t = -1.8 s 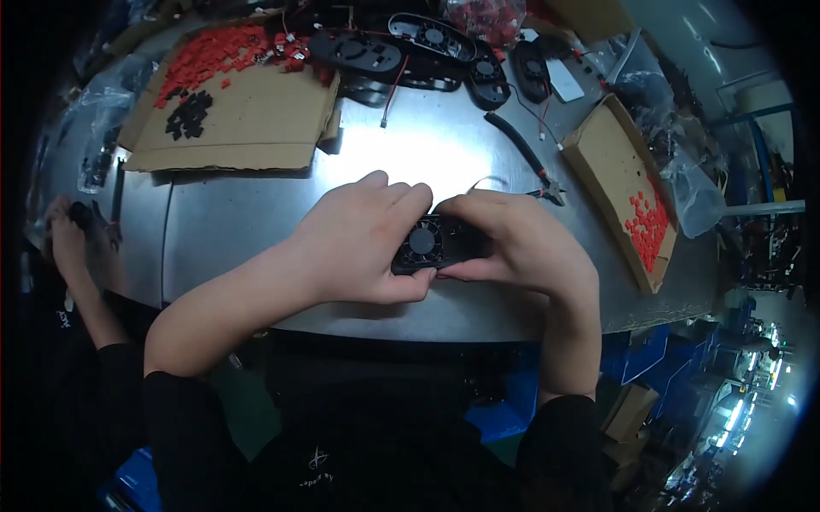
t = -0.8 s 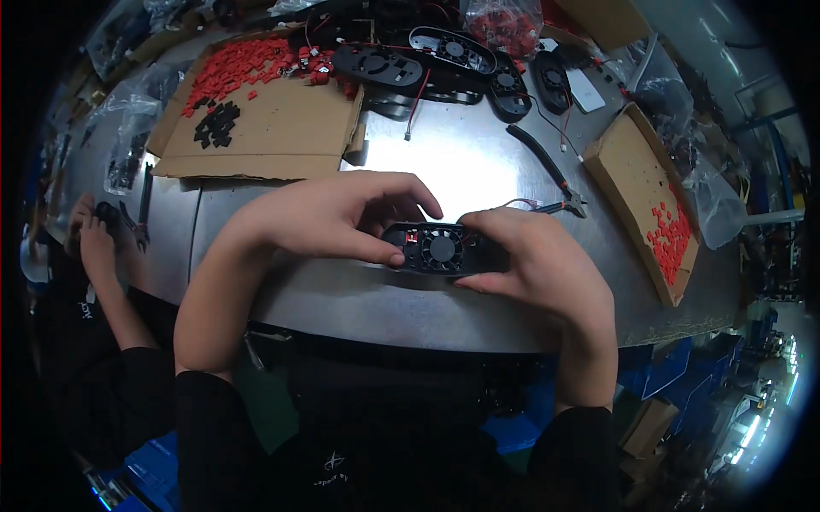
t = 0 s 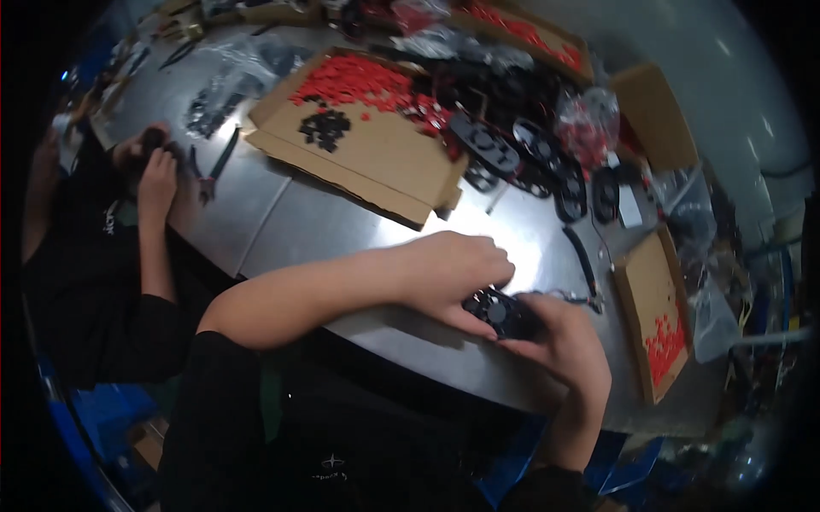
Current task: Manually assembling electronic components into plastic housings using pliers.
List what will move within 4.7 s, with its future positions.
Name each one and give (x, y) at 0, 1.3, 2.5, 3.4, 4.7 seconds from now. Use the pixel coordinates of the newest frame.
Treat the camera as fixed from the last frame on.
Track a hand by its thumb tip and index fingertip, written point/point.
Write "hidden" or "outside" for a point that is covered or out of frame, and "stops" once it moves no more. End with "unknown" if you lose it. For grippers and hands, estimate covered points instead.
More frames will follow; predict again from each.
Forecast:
black oval fan housing: (497, 312) (524, 301) (527, 295) (517, 297) (493, 309)
left hand: (487, 328)/(493, 282) (506, 325)/(515, 276) (503, 321)/(539, 273) (499, 322)/(535, 276) (476, 331)/(488, 283)
right hand: (504, 344)/(517, 300) (558, 285)/(568, 255) (412, 133)/(404, 125) (405, 140)/(404, 136) (552, 250)/(549, 235)

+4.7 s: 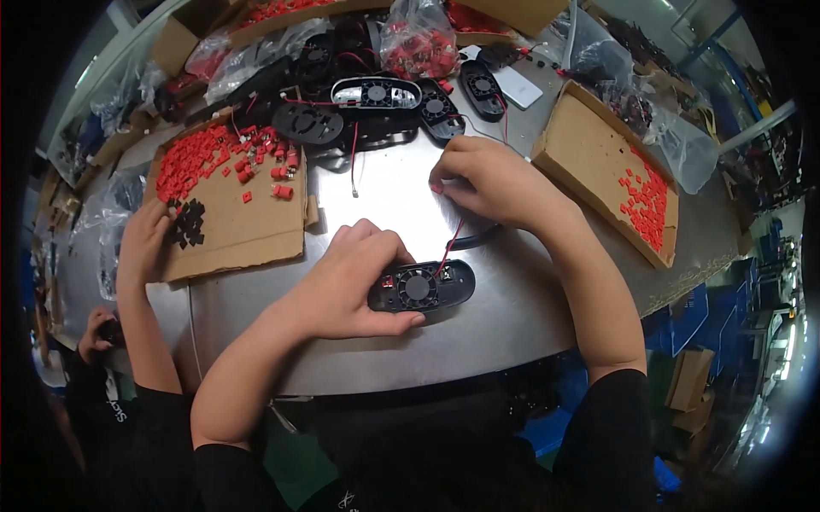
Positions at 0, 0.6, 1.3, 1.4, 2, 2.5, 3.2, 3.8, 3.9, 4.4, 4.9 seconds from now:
black oval fan housing: (419, 287) (419, 283) (422, 284) (423, 284) (409, 289) (403, 293) (406, 295) (427, 279) stops
black-handled pliers: (477, 238) (477, 238) (477, 238) (477, 238) (477, 238) (477, 238) (477, 238) (477, 238) (477, 238) (526, 173) (306, 304)
small red square plastic piece: (437, 188) (442, 190) (441, 190) (439, 189) (393, 270) (388, 278) (391, 277) (398, 276) (402, 274) (397, 270) (403, 267)
left hand: (414, 320)/(398, 264) (413, 317)/(400, 260) (413, 318)/(401, 264) (417, 320)/(404, 264) (415, 304)/(399, 256) (413, 303)/(400, 255) (414, 305)/(400, 257) (419, 310)/(399, 257) (427, 311)/(405, 257) stops
right hand: (453, 183)/(440, 170) (444, 193)/(448, 170) (453, 192)/(457, 177) (448, 192)/(455, 178) (414, 277)/(407, 262) (407, 286)/(398, 276) (409, 289)/(396, 276) (475, 234)/(452, 171) (507, 242)/(481, 148) (534, 170)/(517, 103) (459, 232)/(405, 115)

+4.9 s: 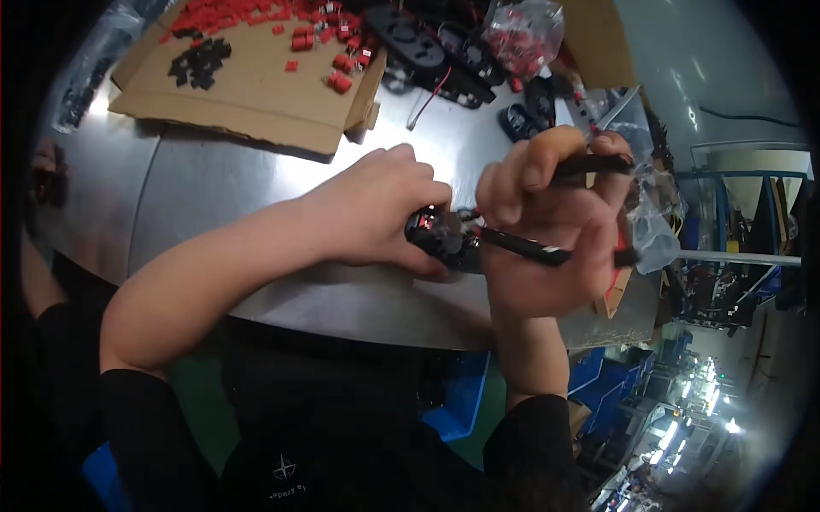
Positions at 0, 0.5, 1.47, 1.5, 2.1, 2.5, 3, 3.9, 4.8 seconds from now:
black oval fan housing: (446, 241) (452, 241) (461, 237) (458, 237) (457, 252) (456, 253) (443, 261) (436, 215) (469, 222)
black-handled pliers: (512, 224) (427, 224) (441, 220) (442, 221) (484, 184) (481, 176) (506, 160) (509, 206) (508, 236)
small red square plastic piece: (425, 221) (432, 226) hidden hidden hidden hidden (433, 242) (464, 234) hidden
left hand: (434, 272)/(425, 221) (437, 267)/(431, 221) (448, 268)/(427, 230) (447, 267)/(426, 229) (439, 280)/(427, 229) (439, 281)/(416, 238) (425, 285)/(435, 233) (464, 231)/(453, 189) (439, 254)/(459, 198)
right hand: (624, 229)/(600, 122) (527, 251)/(560, 120) (561, 193)/(511, 169) (570, 194)/(510, 175) (581, 177)/(540, 196) (577, 171)/(532, 222) (585, 164)/(536, 161) (482, 210)/(482, 194) (625, 348)/(593, 209)

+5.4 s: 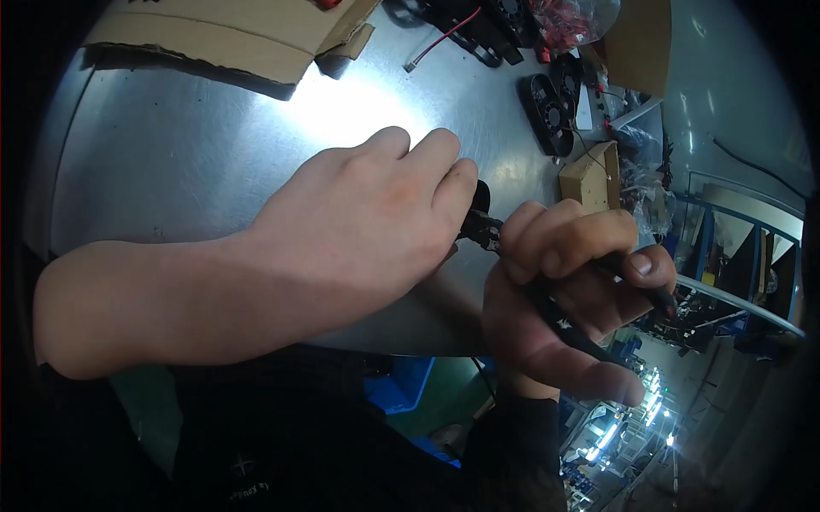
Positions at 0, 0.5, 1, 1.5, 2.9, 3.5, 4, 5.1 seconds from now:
black oval fan housing: (470, 209) (439, 226) (441, 252) (453, 235) (459, 226) (458, 225) (460, 235) (451, 237)
black-handled pliers: (532, 262) (562, 234) (569, 231) (587, 244) (575, 292) (544, 299) (551, 275) (543, 259)
left hand: (410, 238)/(453, 170) (417, 232)/(446, 174) (411, 255)/(426, 211) (429, 258)/(472, 200) (427, 250)/(460, 189) (423, 252)/(458, 187) (424, 253)/(458, 201) (424, 256)/(464, 195)
right hand: (622, 436)/(662, 256) (686, 296)/(604, 244) (673, 259)/(589, 282) (699, 346)/(645, 235) (628, 418)/(630, 295) (605, 405)/(579, 299) (666, 378)/(613, 254) (652, 309)/(625, 226)

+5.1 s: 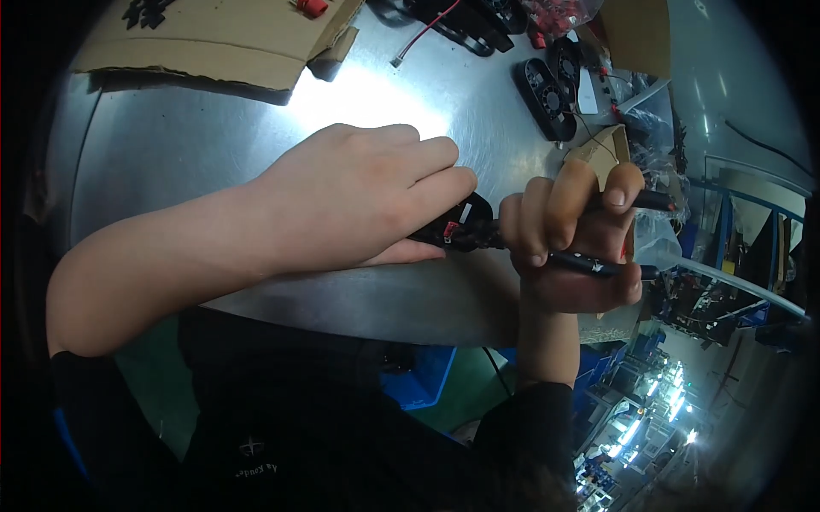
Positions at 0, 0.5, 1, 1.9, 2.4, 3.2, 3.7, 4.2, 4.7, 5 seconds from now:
black oval fan housing: (446, 224) (447, 219) (456, 206) (450, 234) (456, 239) (454, 228) (454, 225) (438, 207) (420, 194) (413, 225)
black-handled pliers: (532, 239) (529, 236) (536, 216) (528, 246) (533, 251) (517, 302) (485, 299) (703, 291) (652, 263) (623, 221)
small red square plastic piece: (451, 232) (454, 226) (463, 212) (452, 244) (454, 245) (453, 236) (452, 232) (448, 218) (459, 200) (431, 274)
left hand: (421, 245)/(455, 182) (430, 250)/(461, 177) (434, 244)/(462, 170) (426, 257)/(443, 199) (424, 260)/(445, 206) (423, 253)/(436, 201) (417, 261)/(443, 195) (416, 239)/(448, 169) (430, 118)/(511, 196) (390, 192)/(436, 187)
right hand: (652, 290)/(615, 201) (661, 258)/(625, 209) (655, 195)/(608, 170) (687, 279)/(594, 180) (686, 286)/(598, 182) (537, 407)/(574, 320) (499, 417)/(532, 366) (711, 365)/(729, 327) (658, 264)/(674, 211) (610, 218)/(629, 172)

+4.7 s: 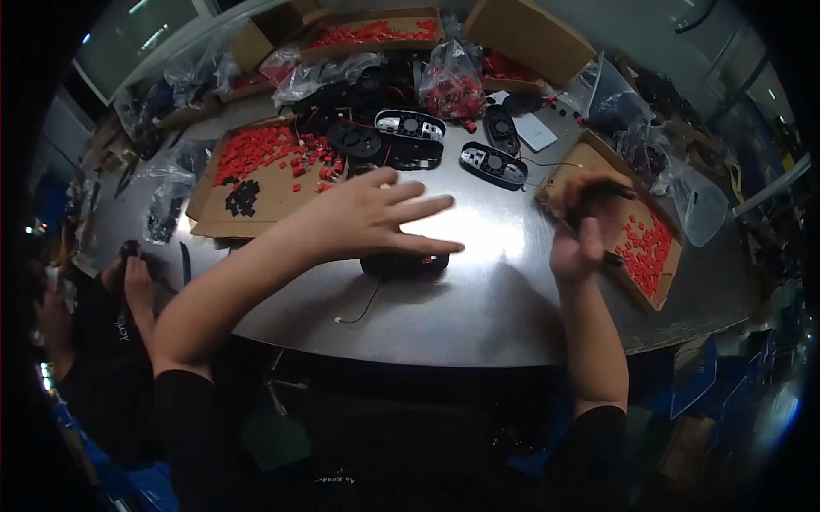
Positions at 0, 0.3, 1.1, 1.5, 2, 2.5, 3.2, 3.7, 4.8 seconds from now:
black oval fan housing: (404, 264) (428, 289) (449, 257) (450, 268) (453, 277) (448, 279) (447, 285) (446, 280) (445, 279)
black-handled pliers: (589, 224) (557, 212) (481, 257) (472, 243) (455, 248) (445, 240) (457, 251) (448, 250) (442, 250)
small red square plastic piece: (429, 260) (450, 317) (428, 248) (433, 260) (440, 269) (436, 270) stops
left hand: (397, 224)/(457, 244) (407, 273)/(432, 261) (428, 290)/(429, 240) (438, 298)/(431, 256) (439, 310)/(432, 264) (435, 310)/(432, 265) (440, 316)/(419, 268) (441, 314)/(423, 263) (440, 305)/(427, 258)
right hand: (586, 221)/(586, 170) (534, 217)/(537, 175) (468, 288)/(464, 233) (566, 282)/(507, 194) (536, 301)/(478, 204) (518, 239)/(464, 191) (558, 252)/(483, 189) (553, 238)/(474, 185) (491, 221)/(476, 227)

